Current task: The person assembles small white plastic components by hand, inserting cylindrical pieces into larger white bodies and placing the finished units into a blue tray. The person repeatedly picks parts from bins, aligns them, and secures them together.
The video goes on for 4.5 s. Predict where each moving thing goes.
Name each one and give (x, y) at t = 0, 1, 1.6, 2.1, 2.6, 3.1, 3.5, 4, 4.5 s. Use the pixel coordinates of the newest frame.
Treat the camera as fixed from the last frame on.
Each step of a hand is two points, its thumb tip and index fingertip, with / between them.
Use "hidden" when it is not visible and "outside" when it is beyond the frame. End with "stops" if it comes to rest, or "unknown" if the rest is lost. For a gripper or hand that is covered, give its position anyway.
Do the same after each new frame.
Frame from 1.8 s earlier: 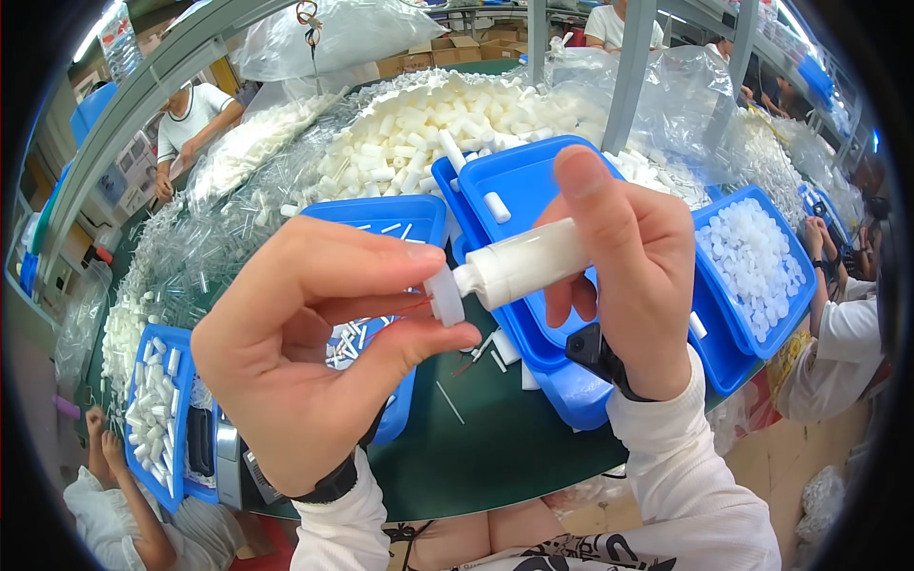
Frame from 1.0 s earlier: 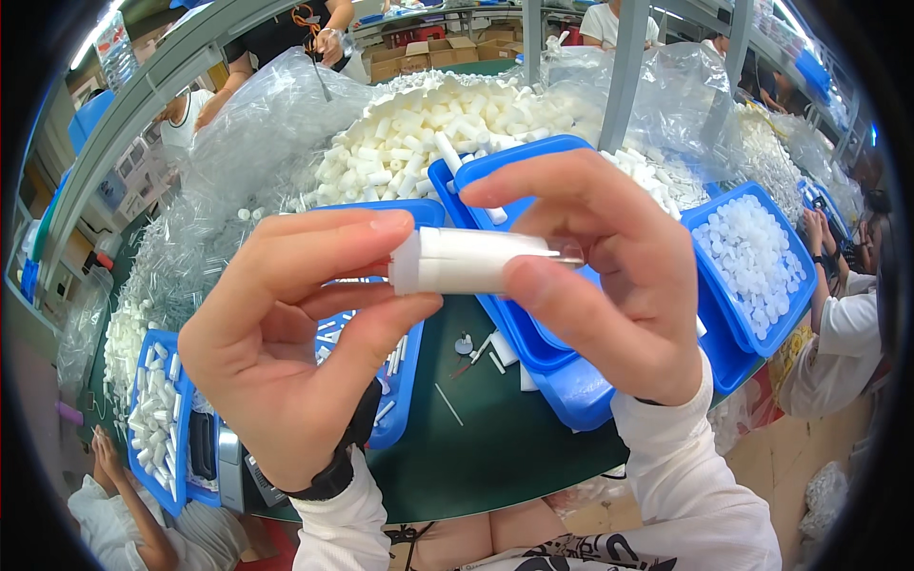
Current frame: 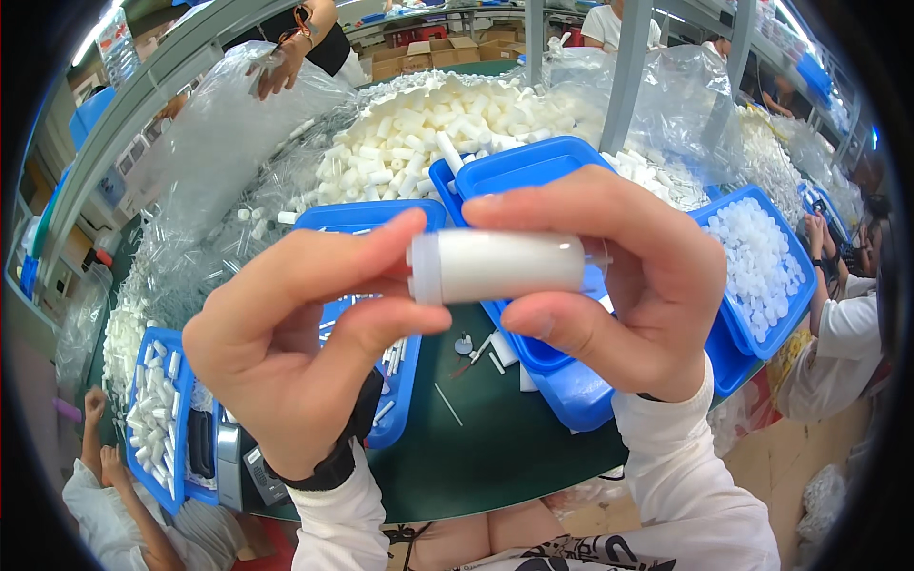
clear cartridge with white core and gray cap: (500, 267) (521, 235) (510, 281) (492, 304) (508, 303) (508, 380) (510, 407) (478, 403) (477, 420)
left hand: (439, 303)/(399, 218) (432, 271)/(428, 199) (441, 333)/(398, 235) (433, 357)/(409, 277) (463, 321)/(458, 278) (468, 400)/(465, 360) (471, 431)/(462, 392) (448, 417)/(439, 377) (437, 426)/(431, 412)
right hand: (506, 314)/(505, 203) (533, 268)/(510, 193) (512, 332)/(516, 242) (513, 329)/(509, 276) (506, 331)/(497, 285) (507, 399)/(499, 367) (503, 414)/(492, 391) (487, 410)/(461, 394) (478, 426)/(464, 401)

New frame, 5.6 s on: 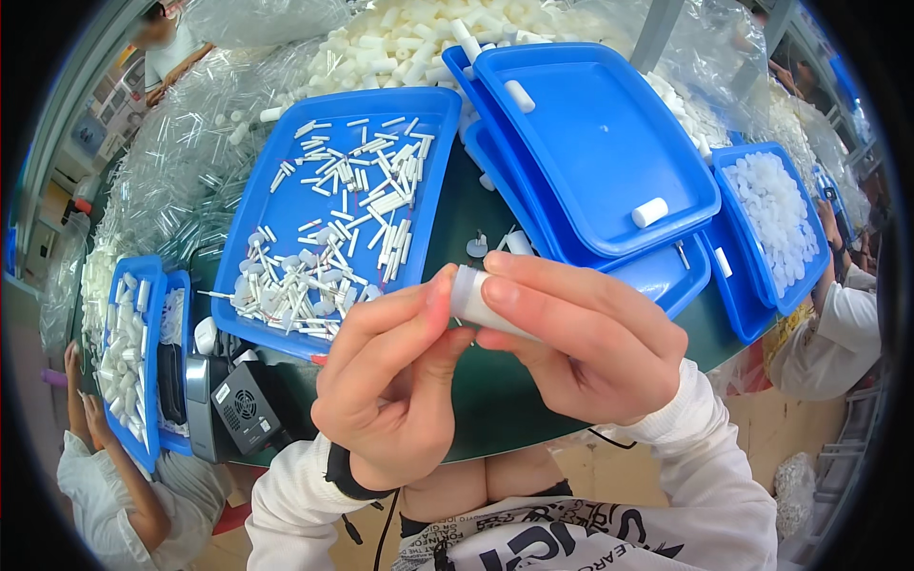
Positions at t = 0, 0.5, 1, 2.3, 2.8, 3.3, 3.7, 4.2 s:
clear cartridge with white core and gray cap: (493, 310) (535, 282) (517, 326) (517, 372) (498, 413) (488, 397) (517, 332) (526, 343)
left hand: (462, 326)/(452, 292) (463, 318)/(463, 248) (450, 339)/(447, 304) (468, 399)/(442, 354) (466, 419)/(453, 385) (459, 405)/(454, 372) (466, 381)/(443, 313) (454, 348)/(469, 343)
right hand: (516, 319)/(503, 285) (533, 300)/(517, 249) (517, 354)/(500, 287) (514, 395)/(497, 341) (521, 429)/(515, 391) (508, 413)/(502, 390) (509, 373)/(519, 300) (509, 363)/(519, 304)

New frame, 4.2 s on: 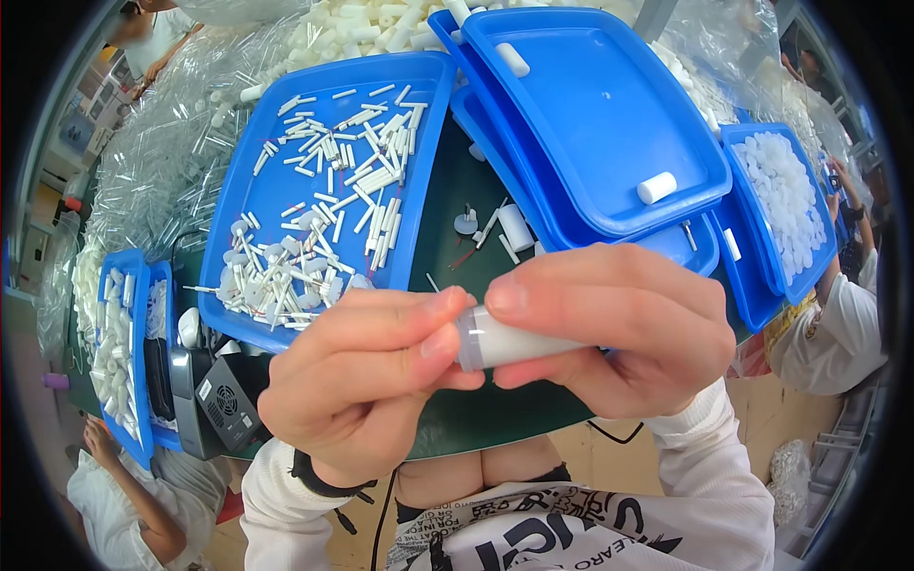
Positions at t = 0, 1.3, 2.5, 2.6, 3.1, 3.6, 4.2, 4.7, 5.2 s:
clear cartridge with white core and gray cap: (521, 340) (499, 303) (459, 238) (441, 235) (554, 271) (722, 381) (736, 352) hidden hidden
left hand: (438, 343)/(452, 342) (453, 330)/(427, 288) (414, 267)/(376, 232) (402, 256)/(366, 224) (440, 291)/(429, 224) (318, 238)/(308, 216) (293, 202)/(281, 191) (292, 178)/(294, 174) (323, 218)/(300, 167)
right hand: (501, 363)/(511, 297) (496, 316)/(511, 284) (542, 251)/(550, 229) (525, 254)/(534, 236) (623, 316)/(636, 294) (734, 390)/(731, 390) (745, 363)/(740, 362) (730, 356)/(726, 367) (523, 279)/(523, 269)

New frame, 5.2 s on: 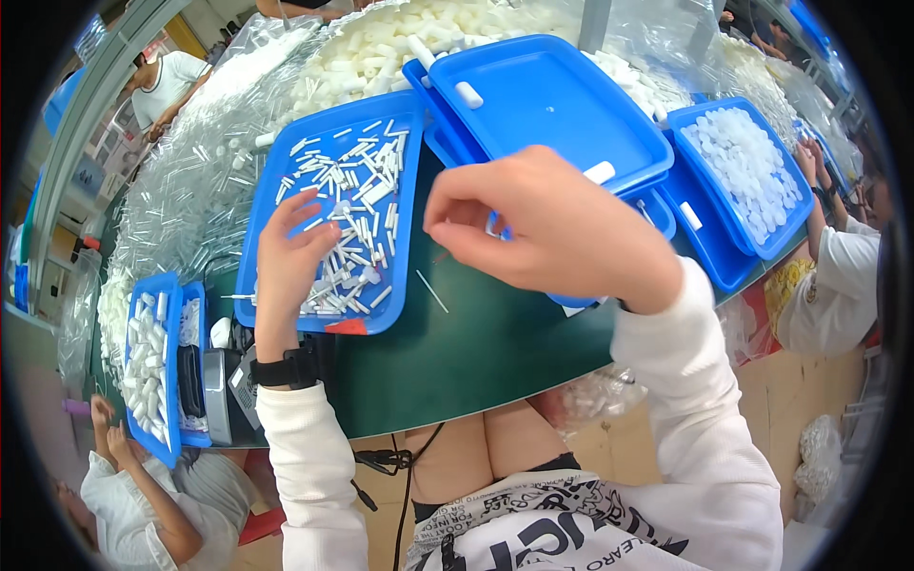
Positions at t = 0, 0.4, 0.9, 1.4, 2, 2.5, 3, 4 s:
white foam cylinder: (600, 173) (600, 173) (604, 172) (484, 153) (467, 189) (441, 216) (405, 195) (351, 174)
gray cap with thin white stem and wires: hidden hidden (370, 182) (409, 210) (369, 219) (399, 229) (365, 210) (330, 199)
left hand: (335, 230)/(315, 193) (350, 229)/(346, 196) (367, 193)/(368, 185) (401, 222)/(420, 182) (389, 238)/(366, 173) (405, 253)/(388, 213) (385, 229)/(365, 186) (347, 200)/(327, 183)
right hand: (463, 238)/(468, 236) (441, 215)/(445, 210) (596, 174)/(605, 156) (485, 187)/(475, 139) (470, 195)/(463, 169) (451, 229)/(438, 193) (503, 214)/(494, 163) (600, 143)/(599, 131)

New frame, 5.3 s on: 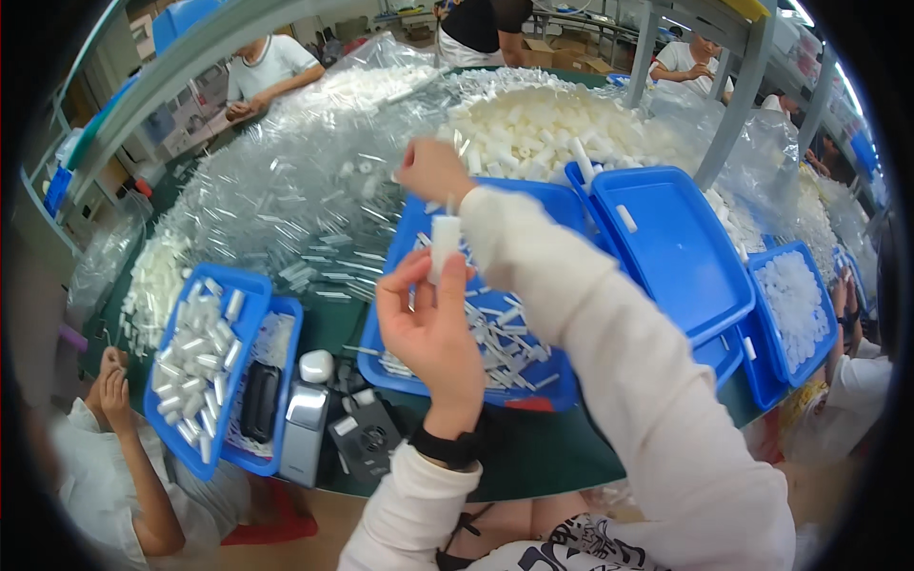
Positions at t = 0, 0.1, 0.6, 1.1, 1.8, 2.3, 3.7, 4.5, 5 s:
white foam cylinder: (446, 246) (468, 242) (584, 310) (596, 320) (624, 305) (637, 338) (633, 346) (644, 344) (640, 349)
gray cap with thin white stem and wires: (440, 280) (460, 277) (550, 317) (568, 327) (593, 302) (604, 337) (608, 346) stops
clear plastic tube: hidden hidden (666, 290) (651, 322) (653, 306) (642, 338) (637, 346) (648, 344) (644, 349)
left hand: (457, 261)/(435, 258) (475, 261)/(449, 254) (578, 328)/(573, 297) (588, 343)/(587, 323) (591, 330)/(588, 303) (584, 345)/(593, 331) (598, 357)/(609, 338) (604, 366)/(603, 329) (603, 364)/(608, 342)
right hand: (403, 177)/(415, 169) (443, 159)/(457, 145) (666, 305)/(671, 273) (645, 339)/(648, 318) (652, 325)/(653, 293) (636, 353)/(640, 314) (629, 362)/(644, 343) (637, 361)/(650, 337) (630, 371)/(643, 325)

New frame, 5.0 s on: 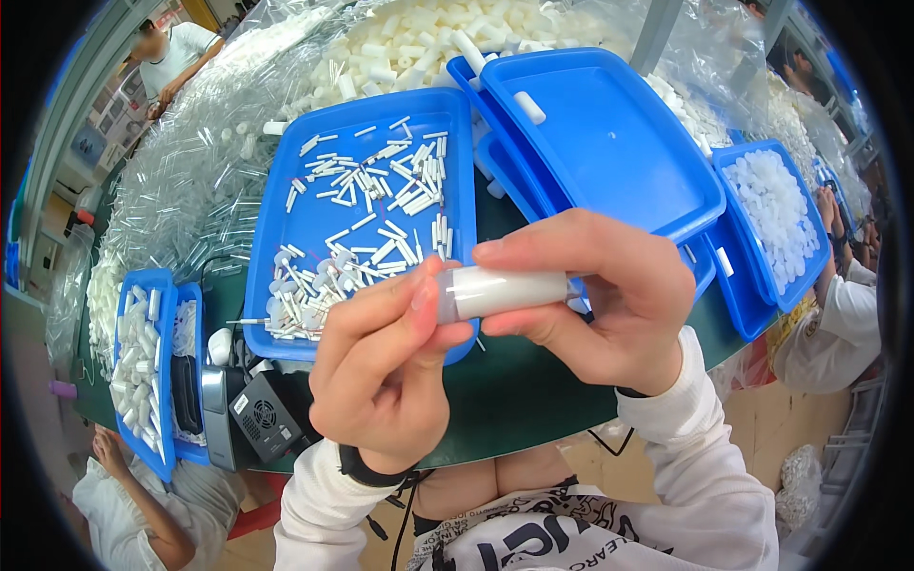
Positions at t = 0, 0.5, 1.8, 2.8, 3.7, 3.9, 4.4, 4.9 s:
white foam cylinder: (508, 290) (508, 264) (525, 291) (513, 280) (524, 289) (534, 276) (529, 289) (527, 270)
gray cap with thin white stem and wires: (446, 295) (448, 261) (463, 300) (449, 270) (460, 271) (468, 279) (468, 286) (472, 256)
clear plastic tube: (516, 290) (515, 264) (531, 290) (520, 282) (531, 291) (540, 276) (534, 290) (530, 272)
left hand: (459, 315)/(438, 287) (452, 301)/(435, 252) (443, 302)/(450, 273) (453, 301)/(429, 263) (469, 303)/(439, 256) (472, 308)/(438, 271) (481, 316)/(458, 284) (488, 310)/(458, 251)
right hand: (495, 326)/(501, 252) (494, 292)/(502, 234) (514, 324)/(515, 252) (506, 290)/(509, 248) (509, 293)/(510, 251) (515, 322)/(523, 240) (506, 313)/(520, 255) (504, 286)/(523, 233)

